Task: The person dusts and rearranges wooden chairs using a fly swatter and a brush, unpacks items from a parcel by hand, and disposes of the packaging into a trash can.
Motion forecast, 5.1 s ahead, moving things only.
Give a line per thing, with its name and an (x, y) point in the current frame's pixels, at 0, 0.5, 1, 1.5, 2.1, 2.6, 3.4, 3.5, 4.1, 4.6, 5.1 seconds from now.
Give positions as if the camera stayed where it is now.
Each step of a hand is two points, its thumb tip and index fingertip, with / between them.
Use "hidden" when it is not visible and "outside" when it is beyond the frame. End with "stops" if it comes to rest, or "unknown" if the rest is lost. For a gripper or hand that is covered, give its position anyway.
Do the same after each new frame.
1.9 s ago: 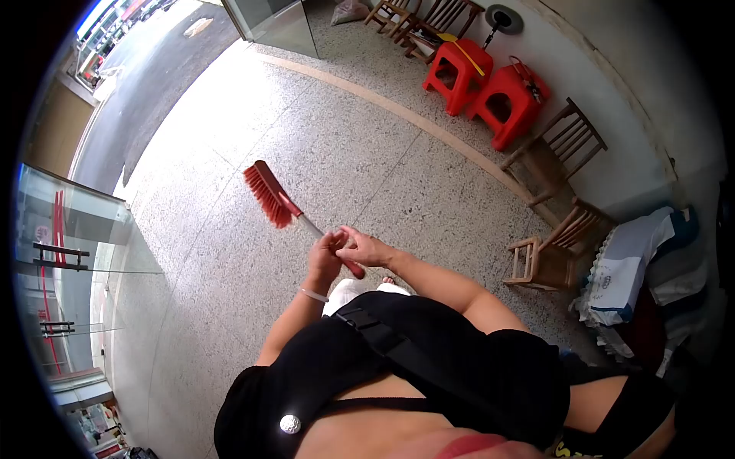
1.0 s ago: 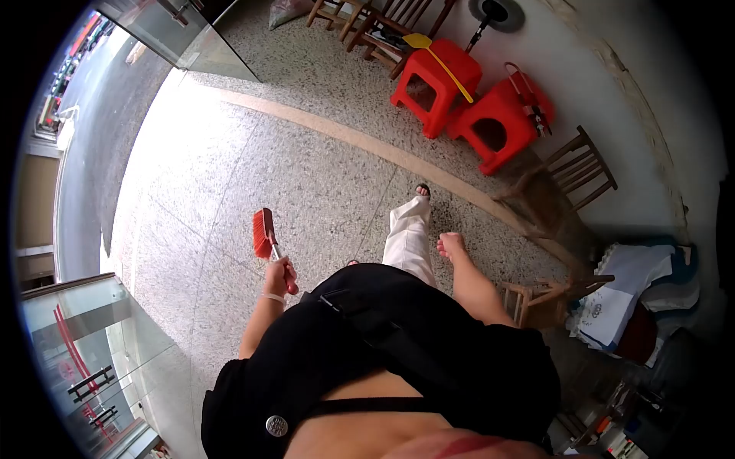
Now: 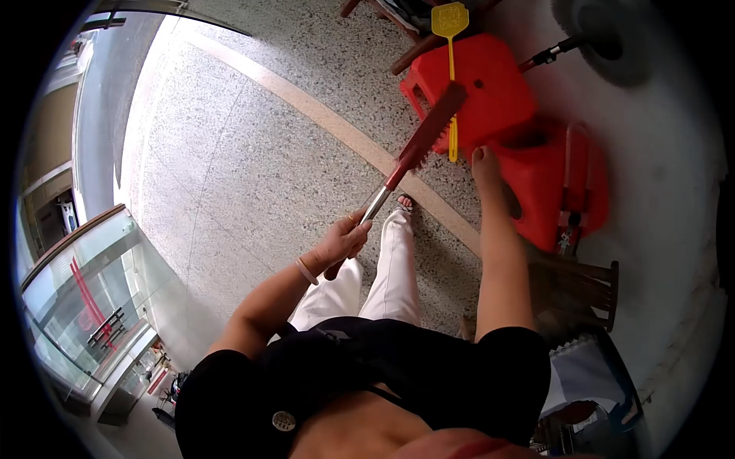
red hand brush with metal handle: (404, 164) (415, 156) (343, 101) (251, 96) (280, 285) (267, 313) (237, 228) (222, 204) (196, 125) (186, 72) (198, 41)
yellow plastic fly swatter: (451, 69) (479, 67) (582, 135) (569, 117) (345, 170) (301, 214) (339, 59) (361, 40) outside outside outside
left hand: (368, 223)/(375, 212) (383, 217)/(390, 213) (352, 153)/(356, 159) (287, 94)/(296, 103) (297, 300)/(302, 309) (285, 331)/(288, 336) (250, 259)/(254, 258) (238, 240)/(240, 236) (199, 150)/(201, 152) (180, 99)/(184, 102) (192, 59)/(195, 68)
right hand: (472, 150)/(479, 154) (486, 147)/(490, 157) (525, 229)/(517, 242) (517, 247)/(507, 260) (383, 233)/(397, 236) (311, 260)/(324, 269) (371, 116)/(376, 108) (376, 93)/(379, 87) outside outside outside

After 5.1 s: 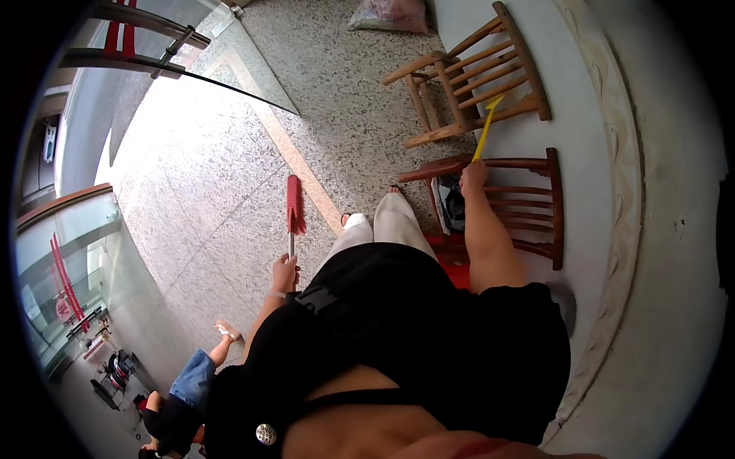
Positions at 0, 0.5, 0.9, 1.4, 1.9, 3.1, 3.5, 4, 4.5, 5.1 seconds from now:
red hand brush with metal handle: (293, 219) (314, 207) (312, 234) (319, 208) (319, 224) (309, 217) (309, 217) (311, 205) (315, 204) (292, 226)
yellow plastic fly swatter: (486, 129) (441, 130) (419, 89) (419, 96) (413, 106) (446, 110) (442, 113) (473, 101) (495, 181) (474, 156)
left hand: (296, 257)/(291, 253) (312, 247)/(306, 242) (314, 269)/(311, 266) (319, 252)/(313, 248) (321, 262)/(317, 258) (310, 251)/(307, 248) (310, 253)/(306, 250) (307, 241)/(302, 237) (299, 235)/(299, 230) (282, 252)/(283, 250)
right hand: (474, 160)/(466, 164) (435, 164)/(433, 166) (418, 123)/(420, 124) (424, 131)/(426, 131) (421, 141)/(422, 139) (440, 143)/(437, 147) (437, 139)/(433, 141) (459, 132)/(453, 132) (475, 220)/(468, 218) (444, 238)/(443, 222)

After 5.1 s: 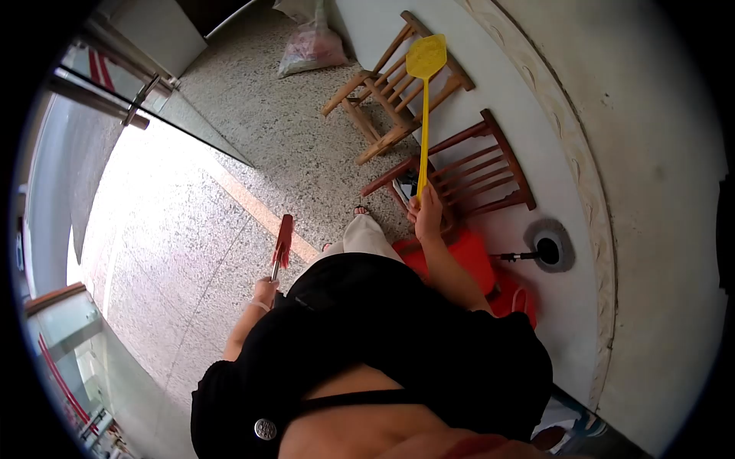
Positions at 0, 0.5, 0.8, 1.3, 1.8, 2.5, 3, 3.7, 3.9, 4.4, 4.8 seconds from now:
red hand brush with metal handle: (280, 251) (276, 269) (278, 277) (276, 242) (284, 226) (269, 131) (279, 78) (317, 91) (303, 93) (328, 94) (326, 102)
yellow plastic fly swatter: (426, 112) (297, 119) (512, 126) (385, 28) (369, 100) (369, 51) (476, 221) (430, 165) (459, 157) (437, 191) (471, 190)
left hand: (277, 279)/(277, 278) (279, 298)/(279, 300) (281, 304)/(280, 307) (277, 273)/(274, 269) (286, 256)/(283, 255) (252, 153)/(253, 153) (268, 91)/(264, 93) (291, 98)/(291, 98) (279, 102)/(280, 102) (296, 99)/(298, 98) (294, 105)/(296, 102)
right hand: (428, 187)/(421, 178) (376, 179)/(369, 170) (502, 169)/(500, 167) (442, 96)/(443, 84) (407, 119)/(407, 112) (382, 99)/(388, 98) (420, 216)/(422, 223) (400, 194)/(399, 199) (416, 183)/(420, 187) (399, 213)/(401, 216) (417, 213)/(422, 216)

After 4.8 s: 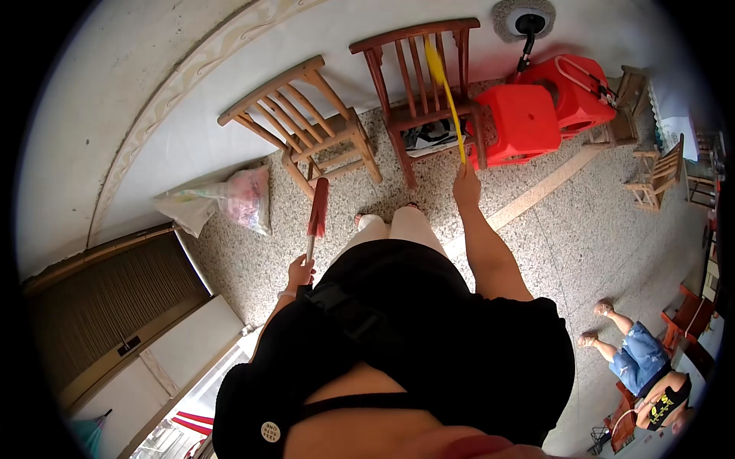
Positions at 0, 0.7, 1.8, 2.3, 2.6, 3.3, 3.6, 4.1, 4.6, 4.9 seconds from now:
red hand brush with metal handle: (315, 224) (319, 221) (257, 249) (246, 279) (256, 280) (256, 238) (261, 247) (289, 218) (301, 216) (302, 213)
yellow plastic fly swatter: (449, 96) (451, 115) (354, 202) (309, 220) (468, 243) (444, 223) (406, 204) (430, 186) (445, 195) (439, 183)
left hand: (312, 259)/(309, 254) (316, 258)/(313, 252) (271, 260)/(275, 263) (262, 291)/(265, 292) (267, 289)/(270, 292) (265, 263)/(267, 262) (270, 267)/(271, 269) (295, 249)/(295, 247) (306, 249)/(305, 247) (308, 247)/(306, 245)
right hand: (460, 167)/(464, 160) (466, 175)/(469, 168) (393, 228)/(395, 225) (361, 227)/(364, 228) (454, 261)/(457, 262) (440, 250)/(442, 251) (417, 228)/(420, 228) (449, 212)/(449, 210) (461, 216)/(462, 216) (454, 213)/(454, 208)

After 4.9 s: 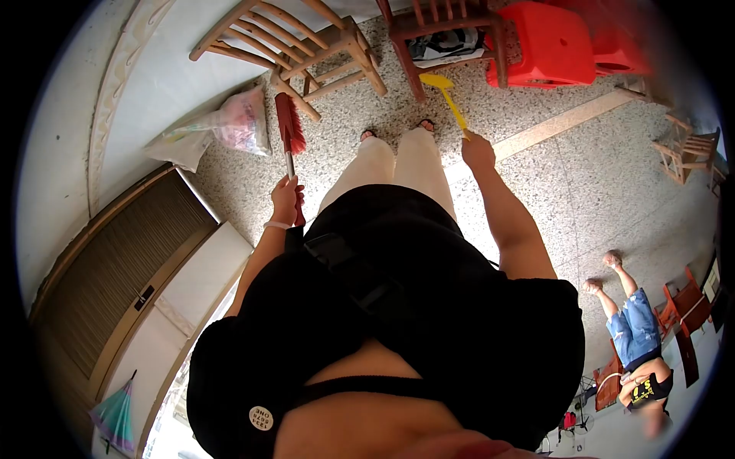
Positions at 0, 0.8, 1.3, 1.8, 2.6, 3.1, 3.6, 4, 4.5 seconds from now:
red hand brush with metal handle: (287, 140) (300, 134) (300, 134) (303, 134) (320, 153) (316, 158) (327, 146) (325, 148) (347, 139)
yellow plastic fly swatter: (449, 101) (444, 110) (446, 111) (458, 139) (464, 93) (458, 83) (461, 86) (474, 114) (466, 89)
left hand: (296, 178)/(295, 174) (303, 177)/(299, 174) (304, 178)/(301, 175) (307, 177)/(302, 174) (315, 191)/(313, 191) (313, 192)/(311, 192) (322, 181)/(319, 182) (323, 183)/(320, 183) (338, 177)/(334, 177)
right hand: (466, 139)/(466, 132) (465, 149)/(467, 143) (462, 160)/(463, 152) (469, 163)/(470, 166) (424, 92)/(427, 96) (424, 90)/(428, 94) (421, 90)/(422, 89) (438, 107)/(442, 106) (432, 93)/(433, 90)

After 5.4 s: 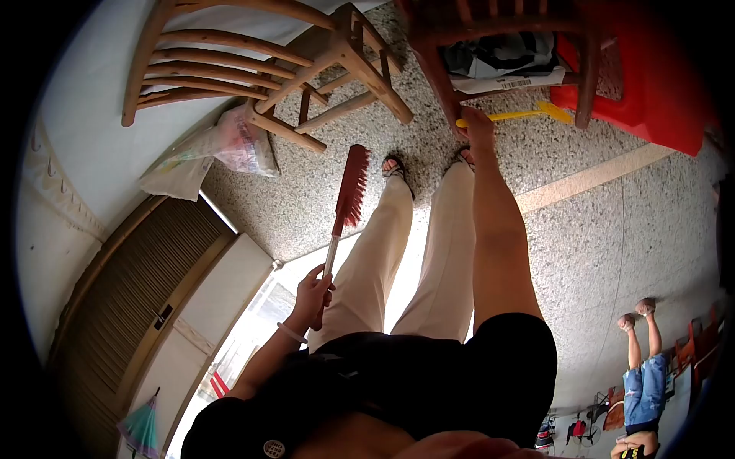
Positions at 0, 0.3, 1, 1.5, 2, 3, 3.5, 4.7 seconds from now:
red hand brush with metal handle: (342, 215) (343, 217) (342, 218) (349, 229) (316, 231) (258, 279) (258, 261) (253, 279)
yellow plastic fly swatter: (519, 115) (518, 112) (549, 179) (587, 248) (601, 179) (246, 263) (285, 218) (168, 179)
left hand: (330, 277)/(328, 267) (331, 277)/(329, 267) (329, 281)/(328, 270) (332, 297)/(329, 280) (303, 295)/(302, 277) (274, 297)/(277, 300) (271, 285)/(275, 289) (269, 296)/(273, 300)
right hand: (466, 111)/(461, 111) (465, 109)/(463, 109) (516, 166)/(513, 167) (546, 252)/(535, 248) (510, 279)/(529, 261) (322, 302)/(319, 282) (371, 273)/(365, 251) (219, 238)/(221, 204)

